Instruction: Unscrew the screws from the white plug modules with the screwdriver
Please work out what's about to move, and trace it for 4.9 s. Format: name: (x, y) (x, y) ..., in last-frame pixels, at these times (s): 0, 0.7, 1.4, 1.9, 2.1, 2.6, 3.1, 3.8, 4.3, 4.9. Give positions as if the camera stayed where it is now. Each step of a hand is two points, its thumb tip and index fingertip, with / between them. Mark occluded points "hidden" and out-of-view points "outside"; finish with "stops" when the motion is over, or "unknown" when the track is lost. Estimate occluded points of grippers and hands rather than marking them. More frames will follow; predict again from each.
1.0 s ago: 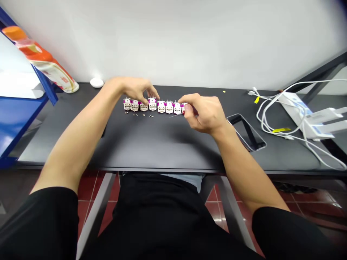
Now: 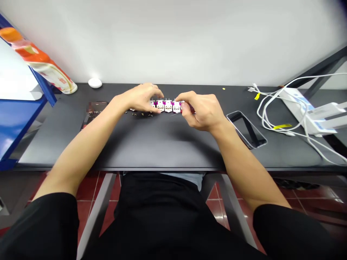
white and purple plug module: (160, 105) (162, 126) (167, 129) stops
small red-handled screwdriver: (182, 113) (183, 117) (178, 120) (171, 119) (172, 119) (172, 121) (175, 118) stops
left hand: (160, 113)/(163, 101) (165, 132)/(162, 122) (168, 134)/(168, 128) (167, 133)/(167, 127) stops
right hand: (183, 104)/(175, 101) (185, 106)/(175, 103) (178, 108)/(170, 105) (168, 105)/(168, 108) (169, 108)/(165, 110) (170, 108)/(168, 110) (173, 106)/(169, 106) (176, 110)/(165, 104) (177, 111)/(166, 104) (177, 110)/(167, 106)

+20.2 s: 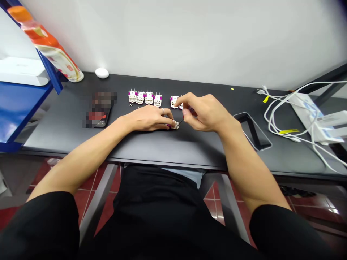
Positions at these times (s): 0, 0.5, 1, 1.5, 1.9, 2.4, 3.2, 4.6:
right hand: (185, 110)/(175, 106) (186, 108)/(175, 106) (184, 106)/(175, 105) (180, 108)/(174, 106) (178, 107)/(173, 105) (180, 110)/(173, 109) (180, 112)/(174, 112) (181, 108)/(174, 106)

